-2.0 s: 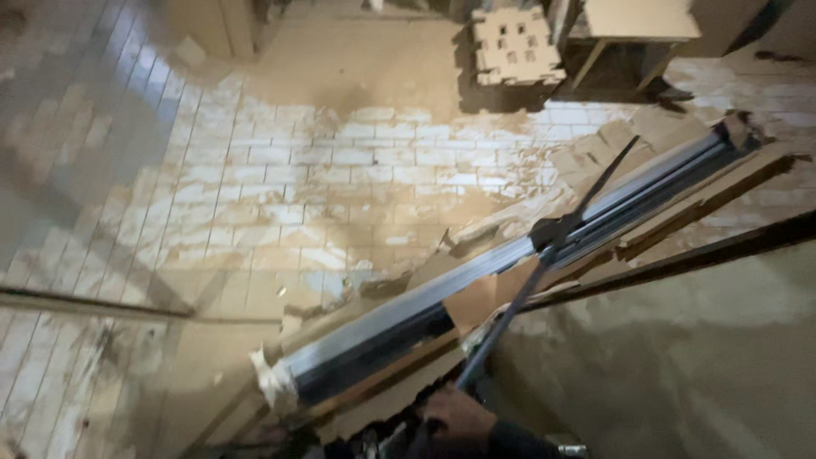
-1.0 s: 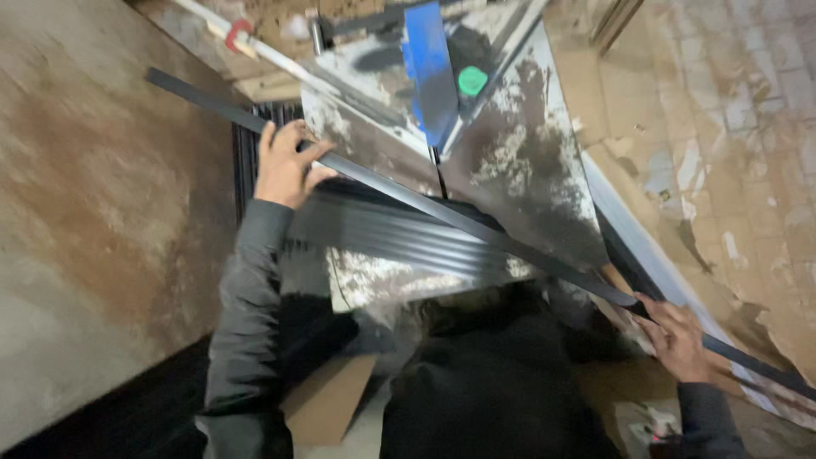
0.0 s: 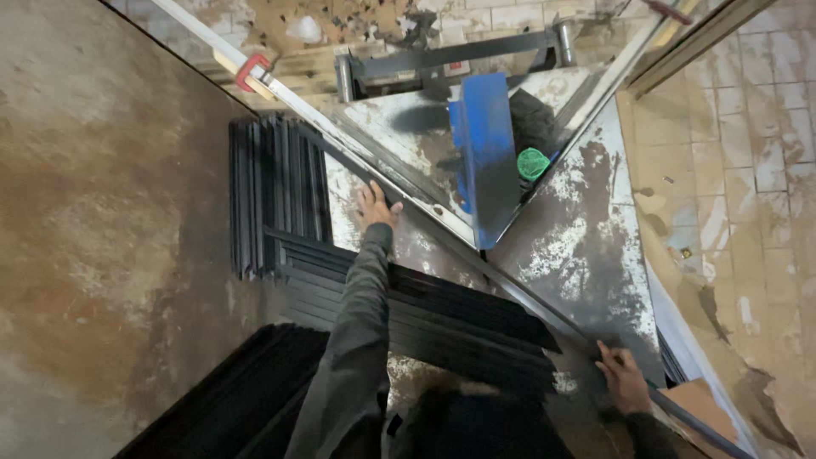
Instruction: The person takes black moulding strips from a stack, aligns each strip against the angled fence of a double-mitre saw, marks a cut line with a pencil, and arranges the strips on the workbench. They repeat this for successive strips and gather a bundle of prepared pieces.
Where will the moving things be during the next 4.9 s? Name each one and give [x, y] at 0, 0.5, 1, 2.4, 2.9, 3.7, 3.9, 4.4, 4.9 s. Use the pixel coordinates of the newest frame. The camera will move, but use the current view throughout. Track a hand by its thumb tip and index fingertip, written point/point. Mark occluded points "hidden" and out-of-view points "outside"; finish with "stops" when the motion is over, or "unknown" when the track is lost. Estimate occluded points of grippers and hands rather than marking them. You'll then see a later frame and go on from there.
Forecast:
long black moulding strip: [510, 283] [516, 291] [473, 257] [507, 278] [534, 305] outside outside outside outside
cut black moulding strip: hidden hidden hidden hidden hidden [375, 222] [369, 261] [406, 334] [410, 324]
left hand: [407, 200]/[371, 172] [400, 200]/[361, 165] [390, 183]/[350, 150] [453, 229]/[406, 193] [445, 233]/[401, 196] [439, 298]/[412, 260] [443, 352]/[414, 314] outside/[490, 441] [378, 331]/[371, 319]
right hand: [595, 354]/[589, 330] [586, 347]/[575, 326] [572, 331]/[568, 324] [562, 321]/[568, 321] [562, 324]/[567, 326] [635, 434]/[646, 418] outside outside outside

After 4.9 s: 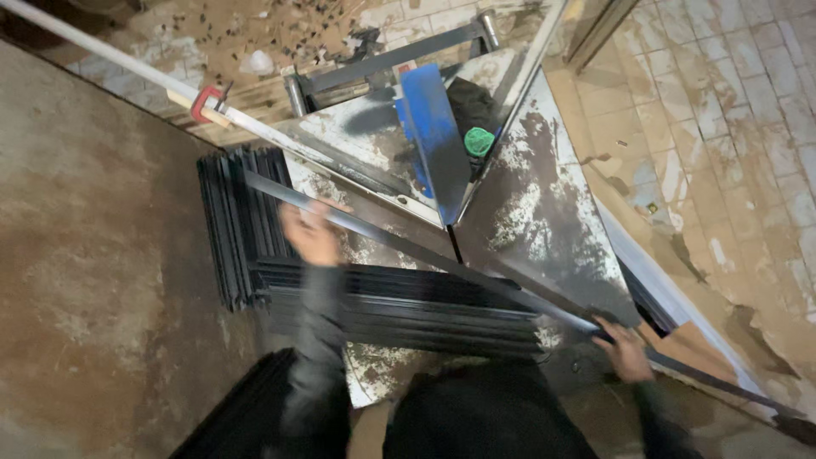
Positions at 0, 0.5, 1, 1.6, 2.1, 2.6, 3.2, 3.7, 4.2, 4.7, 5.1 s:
long black moulding strip: [523, 297] [464, 241] [440, 227] [488, 247] [527, 279] [663, 433] [603, 453] [469, 352] [467, 293] [438, 277] [488, 297]
cut black moulding strip: hidden hidden hidden hidden hidden [365, 272] [395, 316] stops
left hand: [313, 204]/[309, 201] [350, 177]/[317, 157] [327, 163]/[294, 144] [384, 197]/[345, 173] [389, 216]/[351, 192] [416, 314]/[395, 286] outside/[477, 401] [288, 268]/[244, 257] [371, 232]/[337, 216] [336, 215]/[302, 197] [400, 250]/[360, 225]
right hand: [591, 335]/[592, 305] [546, 285]/[537, 264] [515, 268]/[509, 250] [521, 272]/[518, 259] [538, 291]/[537, 274] [609, 410]/[609, 385] [548, 439]/[543, 409] [600, 411]/[598, 384] [569, 347]/[564, 327] [540, 332]/[540, 317] [548, 333]/[550, 322]

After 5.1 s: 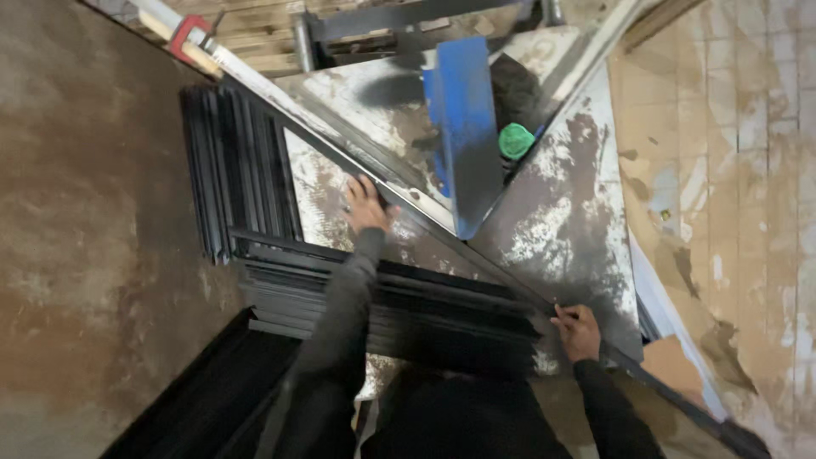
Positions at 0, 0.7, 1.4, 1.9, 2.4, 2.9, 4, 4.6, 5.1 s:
long black moulding strip: [491, 268] [508, 278] [638, 440] outside outside outside outside outside outside
cut black moulding strip: hidden hidden [351, 222] [385, 365] [391, 337] stops
left hand: [400, 200]/[356, 163] [420, 218]/[378, 180] [410, 278]/[385, 243] [452, 411]/[447, 385] outside outside outside outside outside
right hand: [549, 315]/[553, 304] [549, 315]/[555, 300] [583, 393]/[592, 373] outside outside outside outside outside outside

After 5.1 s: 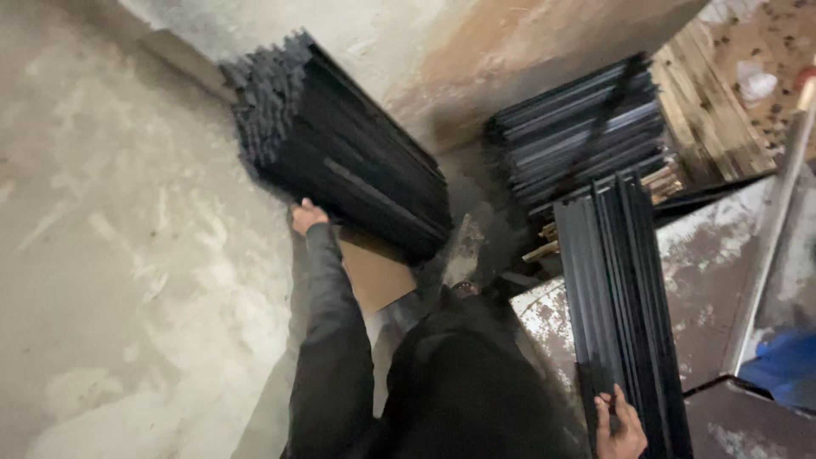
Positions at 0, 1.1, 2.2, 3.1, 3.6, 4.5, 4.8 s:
cut black moulding strip: [663, 312] [663, 312] [634, 410] [623, 431] [648, 424] [641, 409] [667, 444]
bundle of cut black moulding strips: [622, 319] [625, 325] [608, 386] [599, 406] [623, 411] stops
left hand: [301, 188]/[295, 197] [635, 287]/[680, 265] [583, 371]/[639, 372] [579, 373]/[628, 386] [589, 395]/[640, 370] [563, 380]/[584, 380] [581, 398]/[593, 383]
right hand: [599, 394]/[616, 378] [583, 340]/[649, 322] [598, 407]/[650, 410] [589, 429]/[632, 420] [660, 444]/[670, 436] [661, 430]/[670, 429] [679, 446]/[684, 442]

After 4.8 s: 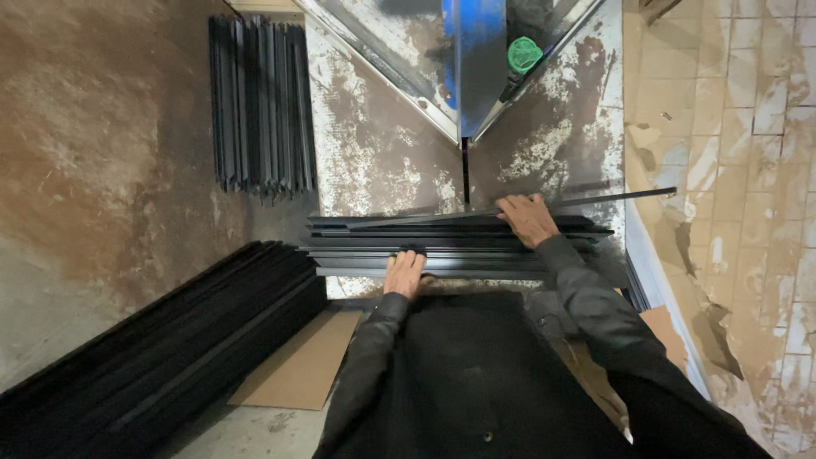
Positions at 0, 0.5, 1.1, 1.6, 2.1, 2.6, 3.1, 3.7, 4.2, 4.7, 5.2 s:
cut black moulding strip: [510, 210] [519, 200] [535, 88] [538, 81] [536, 86] [536, 85] [538, 88] [538, 91] [552, 76] [555, 37] [551, 113]
left hand: [433, 276]/[424, 260] [377, 268]/[375, 261] [432, 187]/[424, 182] [435, 199]/[427, 198] [433, 200]/[428, 200] [440, 198]/[433, 195] [452, 182]/[446, 180] [461, 183]/[452, 179] [361, 204]/[307, 194] [363, 178]/[310, 171] [470, 273]/[461, 260]
right hand: [500, 214]/[500, 206] [521, 209]/[508, 189] [547, 54]/[579, 18] [557, 46]/[586, 9] [540, 68]/[577, 28] [552, 51]/[589, 9] [567, 28]/outside [497, 143]/[529, 96] [501, 139]/[535, 91] [498, 107]/[531, 56] [494, 187]/[527, 133]

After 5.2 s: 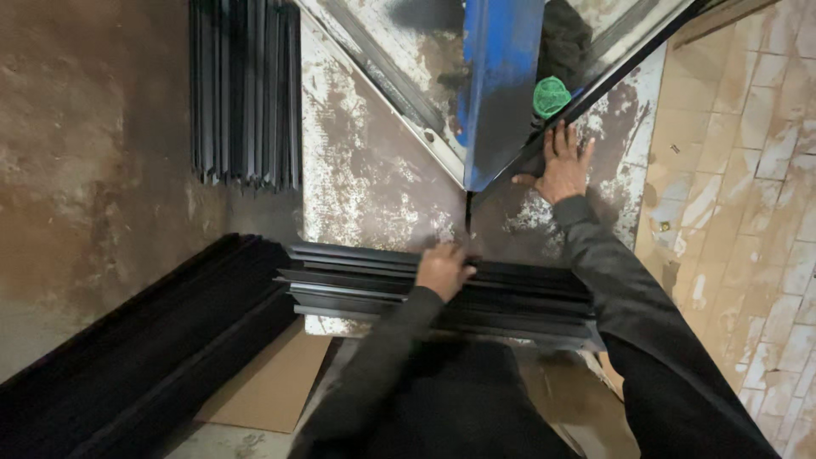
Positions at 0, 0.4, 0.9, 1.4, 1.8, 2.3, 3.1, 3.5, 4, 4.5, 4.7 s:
cut black moulding strip: hidden [452, 279] [452, 279] [457, 283] [489, 289] [600, 109] [607, 86] [589, 99] [589, 94] [600, 91] [598, 118]
cut black moulding strip: [580, 105] [599, 113] [563, 245] [520, 260] stops
left hand: [469, 270]/[461, 254] [478, 283]/[478, 277] [323, 239]/[292, 210] [314, 269]/[304, 250] [308, 306]/[306, 296] [448, 220]/[445, 219] [469, 203]/[463, 206] [469, 204]/[462, 206] [342, 218]/[299, 205] [346, 218]/[316, 214] [346, 236]/[315, 231]
right hand: [508, 180]/[552, 125] [516, 201]/[546, 153] [473, 243]/[481, 241] [431, 267]/[431, 253] [486, 286]/[486, 262] [593, 88]/[638, 53] [627, 46]/[667, 11] [518, 165]/[566, 117] [518, 169]/[561, 122] [518, 168]/[562, 117] [516, 185]/[560, 135]

